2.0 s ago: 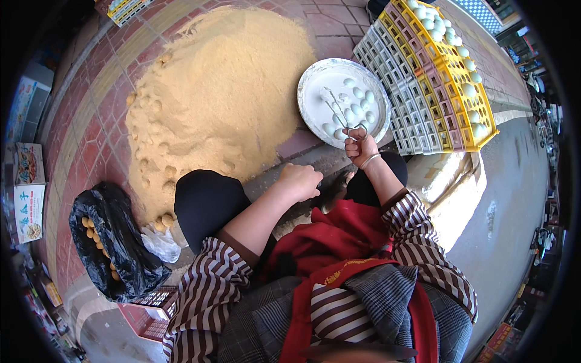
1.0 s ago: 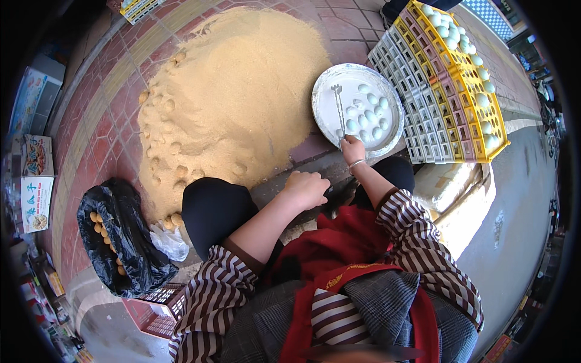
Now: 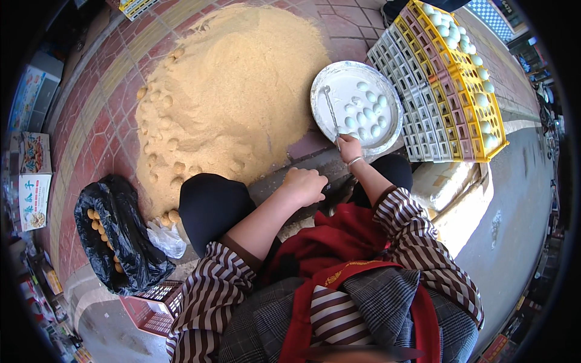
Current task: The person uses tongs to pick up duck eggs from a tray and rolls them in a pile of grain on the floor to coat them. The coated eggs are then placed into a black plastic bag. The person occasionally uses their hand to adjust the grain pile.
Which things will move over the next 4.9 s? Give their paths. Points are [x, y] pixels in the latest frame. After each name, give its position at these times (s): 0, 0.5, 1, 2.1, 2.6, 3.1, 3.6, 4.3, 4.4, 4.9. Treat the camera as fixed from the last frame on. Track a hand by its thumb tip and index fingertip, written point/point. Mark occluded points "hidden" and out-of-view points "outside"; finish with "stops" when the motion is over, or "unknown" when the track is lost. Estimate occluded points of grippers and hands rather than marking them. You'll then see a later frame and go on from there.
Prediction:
metal tongs: [331, 111] [329, 111] [339, 107] [336, 107] [334, 105] [373, 100] [369, 100] [360, 100] stops
pale blue duck egg: [363, 86] [363, 86] [363, 86] [363, 86] [363, 86] [363, 86] [363, 86] [350, 83] stops
left hand: [320, 198]/[320, 184] [246, 118]/[235, 102] [314, 191]/[316, 173] [313, 189]/[313, 172] [314, 189]/[314, 172] stops
right hand: [337, 139]/[336, 138] [337, 139]/[336, 139] [339, 137]/[336, 138] [338, 134]/[334, 134] [340, 131]/[337, 133] [379, 118]/[374, 122] [372, 114]/[374, 121] [366, 124]/[372, 122] stops

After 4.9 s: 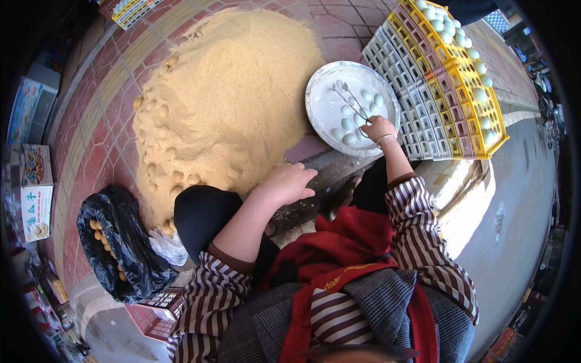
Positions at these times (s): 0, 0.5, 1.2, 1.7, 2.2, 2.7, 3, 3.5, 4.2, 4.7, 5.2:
metal tongs: [351, 102] [355, 100] [377, 114] [341, 105] [225, 94] [351, 97] [364, 113] [362, 114] [356, 110] stops
pale blue duck egg: [340, 84] [341, 85] [360, 98] [288, 97] [181, 133] stops
pale blue duck egg: [352, 101] [352, 101] [352, 101] [352, 101] [352, 101] [352, 101] [352, 101] [350, 101] [340, 97] [336, 95] [335, 96]
left hand: [309, 194]/[312, 173] [307, 194]/[308, 175] [309, 192]/[312, 172] [315, 193]/[314, 178] [311, 189]/[310, 175] [318, 169]/[309, 141] [329, 209]/[331, 189] [321, 202]/[322, 185] [320, 201]/[321, 183] [320, 201]/[321, 182] [321, 199]/[317, 187]
right hand: [363, 127]/[369, 124] [364, 124]/[369, 118] [389, 136]/[391, 134] [375, 129]/[371, 124] [251, 103]/[258, 101] [373, 125]/[371, 124] [377, 135]/[381, 134] [376, 133]/[380, 131] [368, 133]/[372, 131] [365, 136]/[370, 130] [364, 137]/[369, 131]

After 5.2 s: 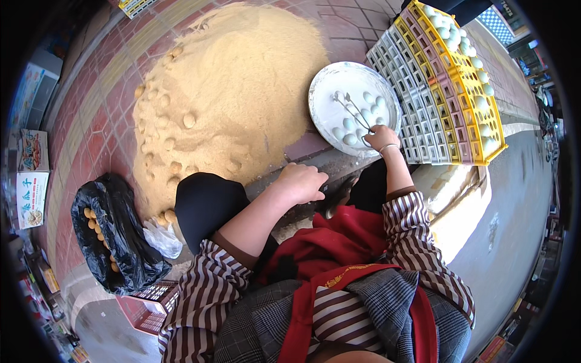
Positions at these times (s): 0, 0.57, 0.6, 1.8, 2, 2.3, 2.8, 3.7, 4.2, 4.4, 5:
metal tongs: [355, 112] [355, 113] [355, 113] [326, 101] [254, 81] [211, 74] [353, 103] [370, 116] [358, 120] [361, 116] [353, 119]
pale blue duck egg: [340, 95] [340, 96] [341, 96] [281, 87] [218, 77] [183, 100] stops
pale blue duck egg: [348, 110] [348, 110] [348, 110] [348, 110] [348, 110] [348, 110] [348, 110] [347, 108] [341, 106] [343, 104] [333, 105]
left hand: [321, 196]/[318, 183] [321, 195]/[318, 183] [321, 196]/[318, 182] [322, 203]/[317, 190] [323, 202]/[322, 191] [320, 198]/[317, 187] [165, 90]/[156, 81] [292, 190]/[296, 172] [299, 191]/[304, 174] stops
right hand: [366, 137]/[371, 132] [366, 136]/[370, 131] [367, 136]/[370, 131] [364, 126]/[359, 121] [287, 94]/[289, 93] [231, 88]/[239, 85] [378, 135]/[377, 128] [390, 126]/[389, 132] [378, 138]/[381, 135] [377, 137]/[381, 133] [377, 145]/[378, 137]

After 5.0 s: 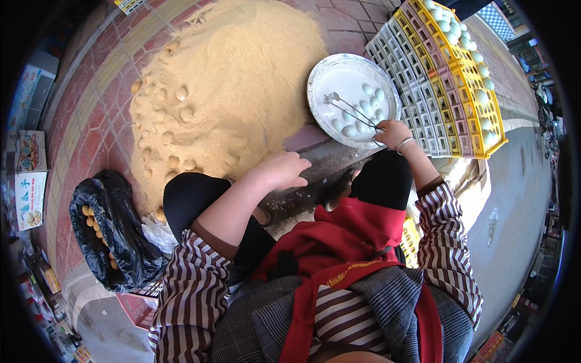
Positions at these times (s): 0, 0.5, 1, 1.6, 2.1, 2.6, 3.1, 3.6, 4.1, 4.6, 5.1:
metal tongs: [352, 111] [355, 110] [374, 120] [300, 94] [282, 88] [368, 128] [362, 130] [360, 103] [352, 103] stops
pale blue duck egg: [332, 97] [336, 98] [351, 107] [269, 86] [225, 108] stops
pale blue duck egg: [338, 125] [338, 125] [338, 125] [338, 125] [338, 125] [338, 125] [335, 122] [341, 91] [336, 92] stops
left hand: [301, 184]/[304, 166] [303, 183]/[305, 166] [304, 182]/[306, 167] [307, 184]/[305, 172] [306, 155]/[304, 138] [328, 200]/[328, 189] [321, 206]/[320, 194] [326, 200]/[332, 182] [323, 214]/[324, 206] [324, 211]/[324, 200] [324, 211]/[322, 200]
right hand: [377, 137]/[378, 129] [375, 133]/[377, 129] [402, 141]/[400, 137] [337, 111]/[336, 104] [321, 109]/[319, 101] [396, 147]/[397, 139] [389, 143]/[387, 137] [377, 124]/[381, 121] [374, 127]/[377, 121] stops

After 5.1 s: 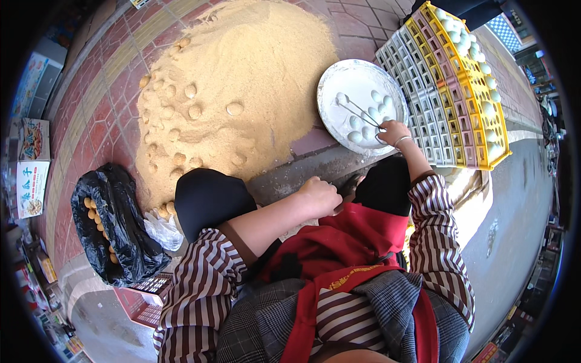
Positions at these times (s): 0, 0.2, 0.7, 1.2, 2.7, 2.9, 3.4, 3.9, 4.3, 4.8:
metal tongs: [360, 113] [369, 115] [379, 136] [278, 85] [381, 121] [379, 114] [368, 108] [367, 112] [373, 113] [391, 130]
pale blue duck egg: [341, 98] [346, 96] [352, 121] [247, 77] [207, 110] stops
pale blue duck egg: hidden hidden hidden hidden [359, 107] [360, 97] [351, 96] [346, 97] [353, 95] [369, 114]
right hand: [380, 136]/[382, 129] [390, 139]/[391, 133] [407, 154]/[406, 151] [306, 98]/[309, 95] [402, 139]/[400, 143] [392, 135]/[395, 133] [383, 132]/[387, 129] [385, 139]/[388, 133] [392, 138]/[393, 132] [412, 150]/[412, 149]

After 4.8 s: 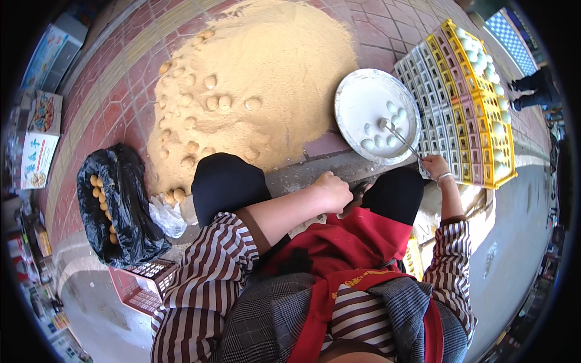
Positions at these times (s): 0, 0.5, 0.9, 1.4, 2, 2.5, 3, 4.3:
metal tongs: [403, 141] [280, 56] [234, 32] [371, 99] [400, 137] [388, 128] [381, 123] [384, 128]
pale blue duck egg: [384, 123] [239, 49] [208, 55] stops
pale blue duck egg: hidden hidden hidden [381, 120] [385, 122] [376, 112] [364, 107] [366, 108]
right hand: [422, 163]/[422, 162] [312, 72]/[313, 70] [252, 47]/[260, 44] [396, 137]/[396, 128] [414, 159]/[414, 157] [399, 150]/[402, 149] [394, 148]/[397, 146] [401, 154]/[402, 150]

